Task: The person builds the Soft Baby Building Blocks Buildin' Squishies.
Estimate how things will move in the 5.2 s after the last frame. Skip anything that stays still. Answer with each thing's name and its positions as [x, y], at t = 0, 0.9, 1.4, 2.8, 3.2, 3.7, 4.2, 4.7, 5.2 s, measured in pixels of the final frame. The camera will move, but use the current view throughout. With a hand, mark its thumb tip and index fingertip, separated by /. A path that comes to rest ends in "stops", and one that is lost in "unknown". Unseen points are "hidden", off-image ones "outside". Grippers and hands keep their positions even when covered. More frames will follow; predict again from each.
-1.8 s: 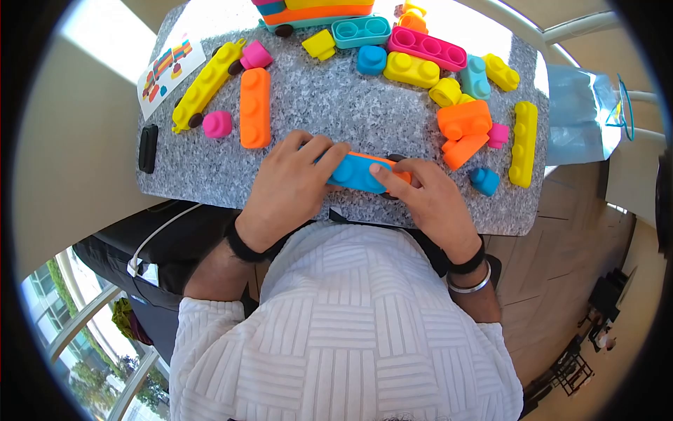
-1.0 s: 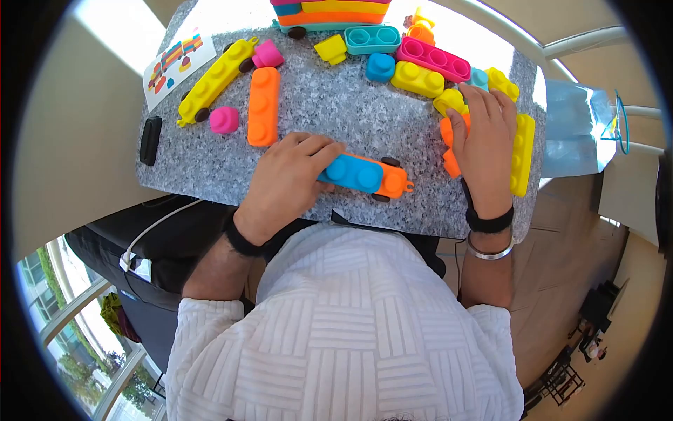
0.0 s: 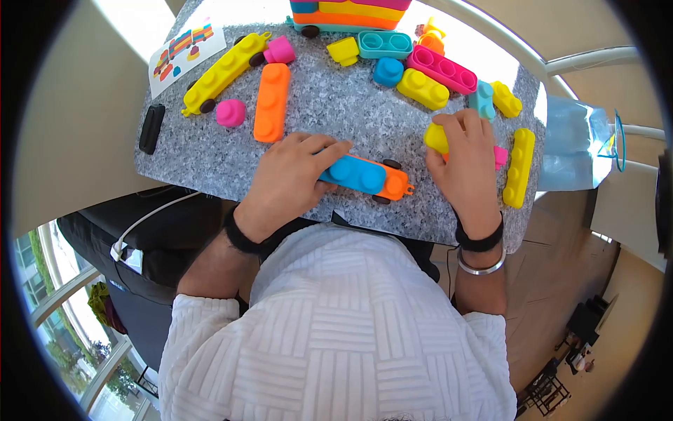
orange wheeled train base: [364, 177] [359, 165] [365, 166] [357, 165] [360, 167] [362, 168] hidden hidden hidden
long blue block: [351, 173] [345, 171] [347, 171] [355, 176] [362, 177] [367, 178] hidden hidden hidden
small yellow block: [437, 138] [403, 185] [407, 186] [397, 184] [399, 186] [399, 186] hidden hidden hidden
orange two-stud block: [477, 143] [477, 143] [479, 152] [348, 168] [337, 169] [338, 173] [347, 172] stops
orange two-stud block: [484, 179] [484, 179] [484, 179] [484, 179] [468, 179] [450, 176] [393, 186] [388, 183] [381, 182]
left hand: [329, 184]/[349, 143] [301, 149]/[302, 101] [329, 182]/[338, 145] [320, 183]/[335, 148] [318, 182]/[342, 147] [323, 183]/[349, 145] [328, 183]/[356, 147] stops
right hand: [438, 143]/[439, 119] [397, 208]/[403, 167] [455, 170]/[464, 139] [374, 203]/[380, 183] [456, 200]/[462, 164] [434, 192]/[450, 156] [372, 205]/[388, 168] [362, 201]/[383, 167] [368, 200]/[381, 167]

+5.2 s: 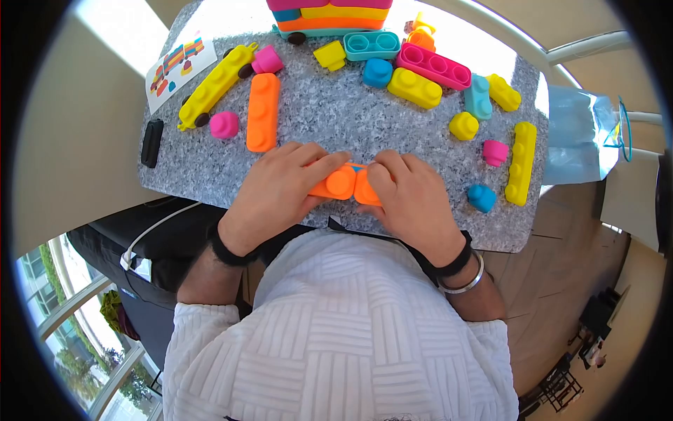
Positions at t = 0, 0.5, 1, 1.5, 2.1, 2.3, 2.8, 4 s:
orange two-stud block: [328, 181] [339, 184] [337, 184] [343, 184] [347, 183] [346, 184] [349, 184] [350, 187]
orange two-stud block: [372, 187] [401, 193] [401, 193] [401, 193] [401, 193] [401, 193] [401, 193] hidden
small yellow block: [464, 126] [464, 126] [448, 133] [391, 193] [394, 193] [395, 194] [406, 196] [406, 196]
small blue block: [482, 198] [482, 198] [482, 198] [482, 198] [482, 198] [482, 198] [480, 197] [438, 201]
left hand: [320, 191]/[345, 153] [339, 208]/[355, 156] [321, 202]/[323, 164] [327, 205]/[329, 163] [329, 205]/[331, 165] [329, 206]/[329, 165] [329, 204]/[329, 164] [328, 200]/[334, 166]
right hand: [362, 205]/[372, 172] [425, 148]/[446, 112] [453, 141]/[452, 120] [399, 215]/[401, 189] [395, 218]/[397, 191] [393, 222]/[398, 188] [472, 209]/[483, 177] [416, 219]/[437, 182]

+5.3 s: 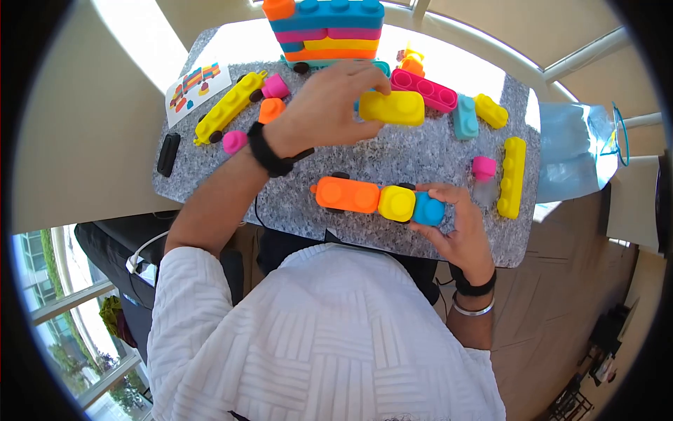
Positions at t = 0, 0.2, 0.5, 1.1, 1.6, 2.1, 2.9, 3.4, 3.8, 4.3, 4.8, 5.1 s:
yellow two-stud block: [392, 107] [350, 162] [335, 193] [346, 198] [342, 197] [332, 195] [332, 195] hidden hidden hidden hidden hidden
long yellow four-stud block: [511, 178] [511, 178] [511, 178] [511, 178] [511, 178] [513, 169] [411, 185] [355, 197] [355, 198] [359, 200] [367, 201] [369, 201]
left hand: [374, 118]/[381, 90] [325, 176]/[343, 134] [318, 211]/[341, 175] [343, 214]/[364, 178] [332, 213]/[358, 171] [322, 224]/[329, 159] [316, 227]/[306, 132] [314, 221]/[332, 168] [321, 223]/[331, 184] [326, 215]/[332, 183] [316, 250]/[341, 183] [351, 102]/[355, 73]
right hand: [412, 225]/[431, 191] [410, 226]/[430, 191] [408, 227]/[426, 190] [401, 224]/[417, 187] [395, 230]/[418, 188] [497, 190]/[524, 171] [444, 224]/[456, 180] [391, 228]/[395, 173] [383, 232]/[391, 175] [392, 224]/[391, 178] [397, 222]/[405, 181] [396, 223]/[402, 184]

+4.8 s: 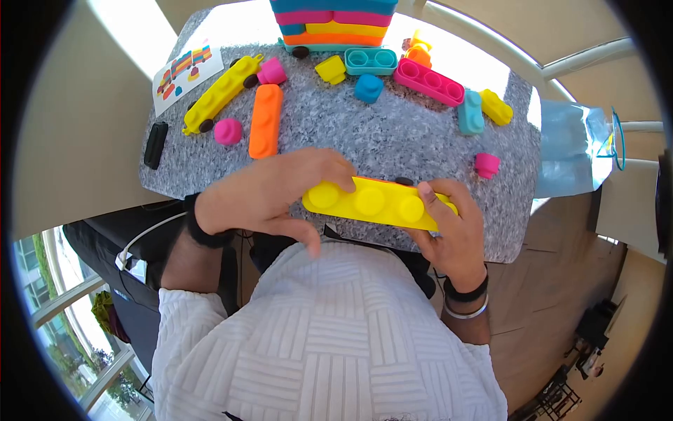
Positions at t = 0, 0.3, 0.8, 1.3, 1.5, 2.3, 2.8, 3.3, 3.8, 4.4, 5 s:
orange wheeled train base: hidden hidden hidden hidden hidden hidden hidden hidden hidden [505, 188] [510, 162]
long blue block: hidden hidden hidden hidden hidden hidden hidden hidden hidden [511, 182] [521, 152]
small yellow block: hidden hidden hidden hidden hidden hidden hidden hidden hidden [514, 223] [519, 192]
orange two-stud block: hidden hidden hidden hidden hidden hidden hidden hidden hidden [520, 173] [532, 141]
orange two-stud block: hidden hidden hidden hidden hidden hidden hidden hidden hidden [525, 214] [530, 184]
small yellow block: hidden hidden hidden hidden hidden hidden hidden hidden hidden [536, 209] [542, 174]
small blue block: hidden hidden hidden hidden hidden hidden hidden hidden hidden [536, 231] [540, 198]
yellow two-stud block: hidden hidden hidden hidden hidden hidden hidden hidden hidden [530, 173] [542, 141]
long yellow four-stud block: [376, 202] [380, 203] [381, 203] [404, 210] [425, 219] [374, 201] [373, 201] [370, 202] [392, 205] [544, 193] [554, 164]
light teal two-stud block: [370, 61] [370, 61] [357, 63] [356, 211] [384, 226] [369, 202] [368, 204] [373, 203] [415, 210] [564, 201] [573, 163]
small pink block: [486, 165] [486, 165] [486, 165] [486, 165] [486, 165] [485, 164] [475, 234] [441, 218] [474, 218] [563, 239] [570, 202]
left hand: [323, 254]/[352, 183] [357, 92]/[363, 61] [335, 77]/[347, 57] [341, 227]/[385, 187] [371, 240]/[425, 196] [346, 228]/[366, 143] [318, 205]/[348, 164] [322, 204]/[348, 165] [331, 215]/[340, 152] [328, 212]/[336, 153] [294, 198]/[294, 156]
right hand: [403, 221]/[416, 180] [402, 222]/[412, 183] [402, 221]/[413, 181] [394, 220]/[405, 179] [390, 218]/[416, 175] [473, 182]/[484, 155] [455, 246]/[480, 198] [418, 230]/[428, 178] [426, 224]/[432, 188] [518, 216]/[534, 209] [516, 193]/[531, 189]

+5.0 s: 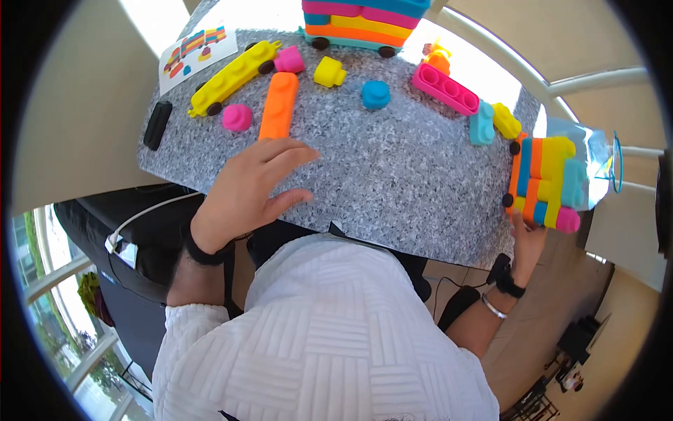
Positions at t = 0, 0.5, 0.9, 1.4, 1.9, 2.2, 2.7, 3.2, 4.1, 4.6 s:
yellow wheeled train base: [233, 77] [232, 75] [217, 65] [362, 192] [370, 194] [370, 194] [376, 196] [379, 196] [378, 195] hidden
small pink block: [237, 118] [237, 118] [237, 118] [237, 118] [243, 120] [250, 119] [340, 189] stops
long pink block: [446, 88] [446, 88] [446, 88] [446, 88] [446, 88] [446, 88] [446, 88] [446, 88] [458, 178] [367, 199]
left hand: [308, 194]/[313, 151] [214, 100]/[200, 69] [198, 98]/[183, 74] [333, 201]/[349, 166] [247, 137]/[248, 104] [264, 134]/[255, 96] [342, 211]/[355, 172] [340, 209]/[353, 171] stops
right hand: [516, 206]/[530, 203] [552, 221]/[548, 254] [537, 213]/[534, 243] [503, 204]/[512, 232] [486, 206]/[501, 228] [443, 211]/[459, 216] [397, 231]/[405, 214] [455, 143]/[470, 119] [452, 179]/[464, 141] [358, 218]/[360, 170]

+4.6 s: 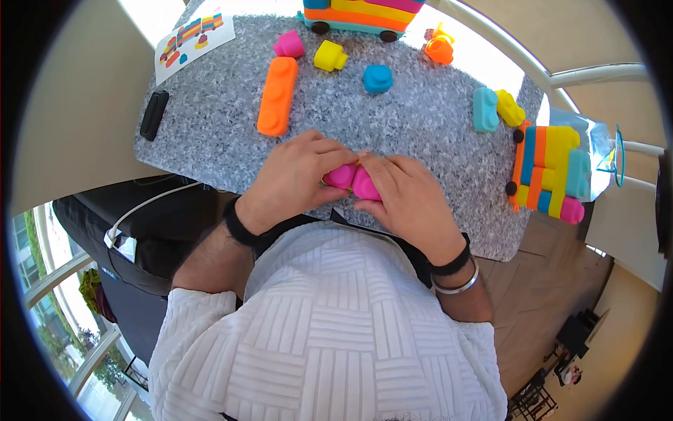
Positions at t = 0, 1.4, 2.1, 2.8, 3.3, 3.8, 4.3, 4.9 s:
yellow wheeled train base: hidden [331, 165] [359, 167] [374, 168] stops
small pink block: [340, 176] [346, 176] [346, 176] [335, 184] [334, 184] [333, 184] [336, 184] [325, 186]
long pink block: [370, 184] [373, 180] [377, 184] [384, 185] [392, 188] [392, 188] hidden hidden
small yellow block: [330, 56] [332, 62] [352, 168] [358, 182] stops
light teal two-stud block: [485, 109] [485, 109] [485, 109] [485, 109] [485, 108] [417, 172] [401, 190] [402, 192]
left hand: [339, 192]/[353, 157] [320, 74]/[343, 52] [339, 182]/[365, 145] [347, 199]/[364, 166] [349, 194]/[362, 164] [341, 192]/[358, 165] [345, 192]/[362, 164] [353, 197]/[363, 157]
right hand: [360, 204]/[362, 155] [362, 198]/[369, 144] [371, 195]/[376, 131] [366, 195]/[368, 135] [474, 118]/[497, 100] [433, 191]/[444, 170] [411, 213]/[412, 192] [428, 178]/[438, 144]

